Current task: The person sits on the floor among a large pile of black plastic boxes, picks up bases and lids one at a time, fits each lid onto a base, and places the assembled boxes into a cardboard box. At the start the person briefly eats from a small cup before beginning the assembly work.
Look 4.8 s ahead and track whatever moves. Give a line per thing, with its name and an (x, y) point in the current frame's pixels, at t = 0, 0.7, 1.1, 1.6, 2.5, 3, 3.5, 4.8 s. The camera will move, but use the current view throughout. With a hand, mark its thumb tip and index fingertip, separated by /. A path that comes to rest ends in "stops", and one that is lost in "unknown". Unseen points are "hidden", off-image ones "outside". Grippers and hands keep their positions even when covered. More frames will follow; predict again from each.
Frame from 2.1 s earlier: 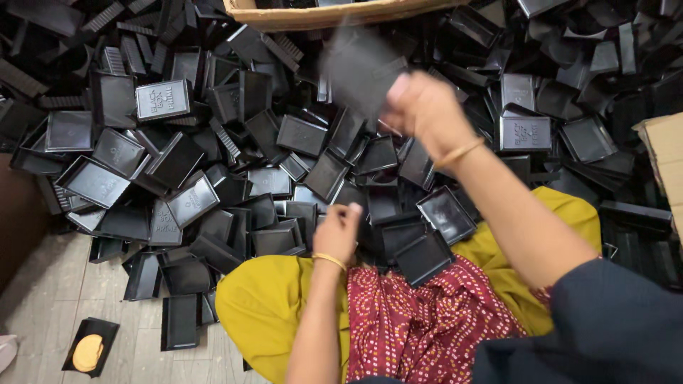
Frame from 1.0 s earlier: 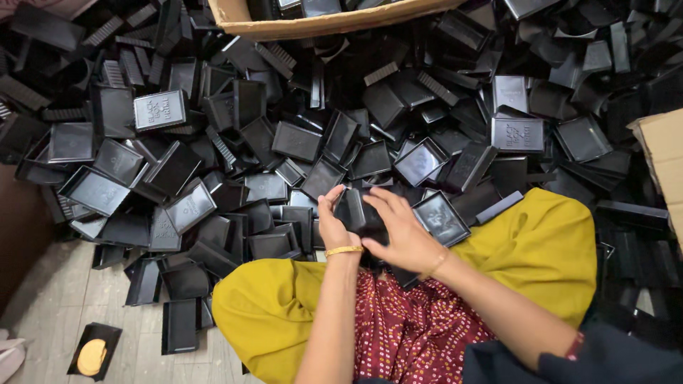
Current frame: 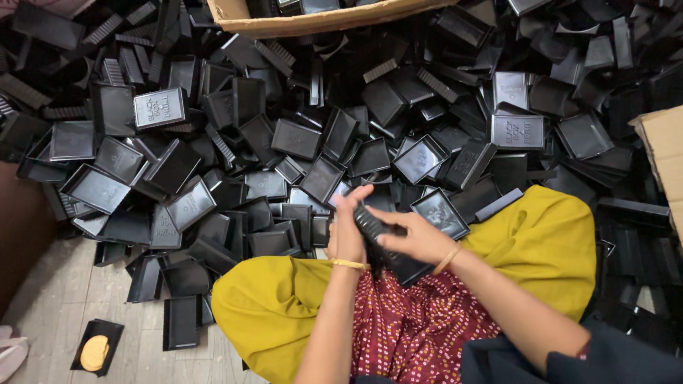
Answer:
black plastic box base: (368, 226) (377, 10) hidden hidden hidden hidden hidden hidden
black plastic box lid: (376, 229) (377, 10) hidden hidden hidden hidden hidden hidden
black plastic box base: hidden hidden (359, 204) (346, 208) (351, 186) hidden hidden hidden
black plastic box lid: hidden hidden (403, 158) (353, 204) (351, 186) hidden hidden hidden
black plastic box base: hidden hidden hidden hidden hidden (336, 176) (349, 190) (357, 223)
black plastic box lid: hidden hidden hidden hidden hidden (345, 147) (360, 193) (361, 221)
left hand: (336, 197)/(366, 194) (362, 192)/(358, 173) (330, 190)/(336, 178) (313, 189)/(333, 173) (323, 168)/(331, 172) (323, 174)/(308, 155) (339, 194)/(344, 184) (316, 188)/(347, 196)
right hand: (381, 240)/(368, 212) (398, 91)/(392, 77) (415, 177)/(395, 149) (358, 221)/(364, 198) (362, 186)/(384, 177) (347, 144)/(349, 138) (347, 226)/(356, 186) (370, 235)/(361, 212)

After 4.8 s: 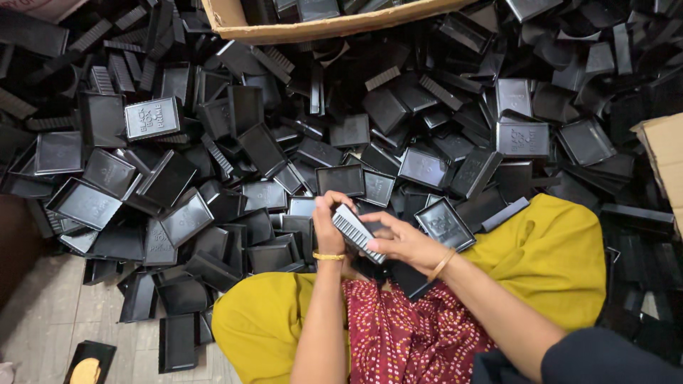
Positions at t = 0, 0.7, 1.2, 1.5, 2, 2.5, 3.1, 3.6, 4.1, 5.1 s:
black plastic box base: (357, 233) (360, 215) (354, 226) (335, 135) hidden hidden hidden hidden hidden hidden
black plastic box lid: (362, 230) (362, 215) (354, 226) (335, 135) hidden hidden hidden hidden hidden hidden
black plastic box base: hidden hidden hidden hidden (308, 213) (338, 216) (352, 228) hidden hidden hidden
black plastic box lid: (340, 180) (340, 180) (340, 180) (340, 180) (329, 160) (344, 210) (352, 226) hidden hidden hidden
black plastic box base: hidden hidden hidden hidden hidden hidden hidden (267, 196) (298, 207) (328, 210)
black plastic box lid: hidden hidden hidden hidden hidden hidden hidden hidden (313, 182) (328, 210)
left hand: (315, 197)/(346, 204) (324, 201)/(345, 183) (312, 201)/(332, 211) (309, 203)/(294, 202) (325, 215)/(298, 191) (312, 199)/(326, 179) (320, 194)/(318, 212) (281, 195)/(273, 186) (274, 195)/(271, 174) (287, 180)/(298, 182)
right hand: (372, 245)/(361, 221) (362, 244)/(369, 198) (370, 248)/(372, 231) (362, 150)/(368, 140) (353, 176)/(348, 161) (351, 229)/(349, 194) (363, 231)/(359, 219) (322, 146)/(324, 141) (319, 211)/(316, 168) (339, 205)/(354, 200)

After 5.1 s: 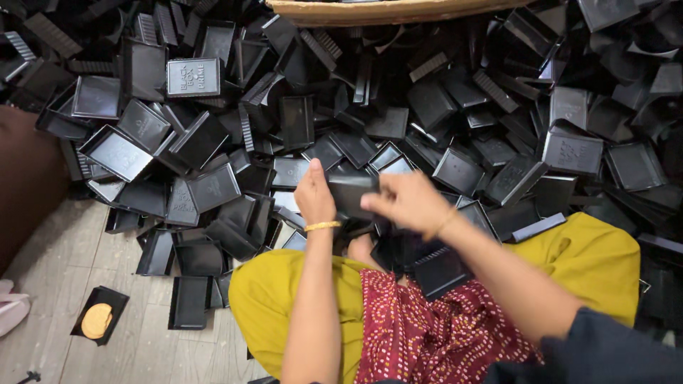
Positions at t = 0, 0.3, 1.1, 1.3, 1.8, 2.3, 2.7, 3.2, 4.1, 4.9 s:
black plastic box base: hidden hidden (340, 186) (344, 192) (359, 193) (362, 213) hidden hidden hidden hidden
black plastic box lid: hidden hidden (374, 160) (346, 188) (361, 193) (362, 213) hidden hidden hidden hidden
black plastic box base: hidden hidden hidden hidden hidden hidden (374, 211) (365, 191) (371, 213) hidden
black plastic box lid: hidden hidden hidden hidden hidden hidden hidden (418, 172) (374, 211) hidden
left hand: (316, 159)/(324, 163) (356, 160)/(352, 138) (303, 176)/(328, 154) (313, 174)/(337, 159) (328, 177)/(346, 158) (330, 172)/(330, 183) (378, 234)/(367, 215) (332, 181)/(339, 171) (338, 177)/(364, 189) (348, 153)/(338, 129)
right hand: (366, 192)/(381, 190) (403, 93)/(394, 91) (378, 189)/(400, 188) (352, 217)/(369, 202) (358, 222)/(369, 180) (367, 228)/(380, 212) (395, 87)/(411, 74) (419, 193)/(428, 162) (389, 214)/(372, 201) (424, 81)/(417, 59)

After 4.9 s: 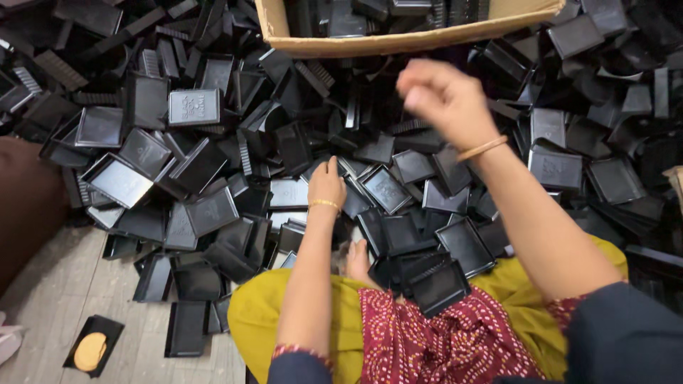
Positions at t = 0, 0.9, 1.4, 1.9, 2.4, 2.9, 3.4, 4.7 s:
black plastic box base: (323, 171) (360, 207) (359, 219) (361, 223) hidden hidden hidden hidden
black plastic box lid: hidden (367, 206) (363, 219) (361, 223) hidden hidden hidden hidden
black plastic box base: hidden (312, 177) (312, 177) (312, 177) (316, 166) (344, 172) (372, 207) (346, 204)
black plastic box lid: hidden (426, 164) (426, 164) (426, 164) (419, 167) (420, 169) (379, 202) (386, 192)
left hand: (342, 175)/(332, 152) (330, 194)/(346, 189) (329, 195)/(355, 186) (328, 186)/(333, 202) (346, 160)/(333, 158) (339, 174)/(324, 150) (356, 200)/(362, 180) (330, 200)/(319, 175)
right hand: (411, 107)/(404, 87) (364, 237)/(372, 197) (367, 243)/(371, 213) (367, 234)/(384, 221) (416, 178)/(416, 150) (416, 186)/(420, 145) (375, 216)/(381, 194) (409, 219)/(386, 190)

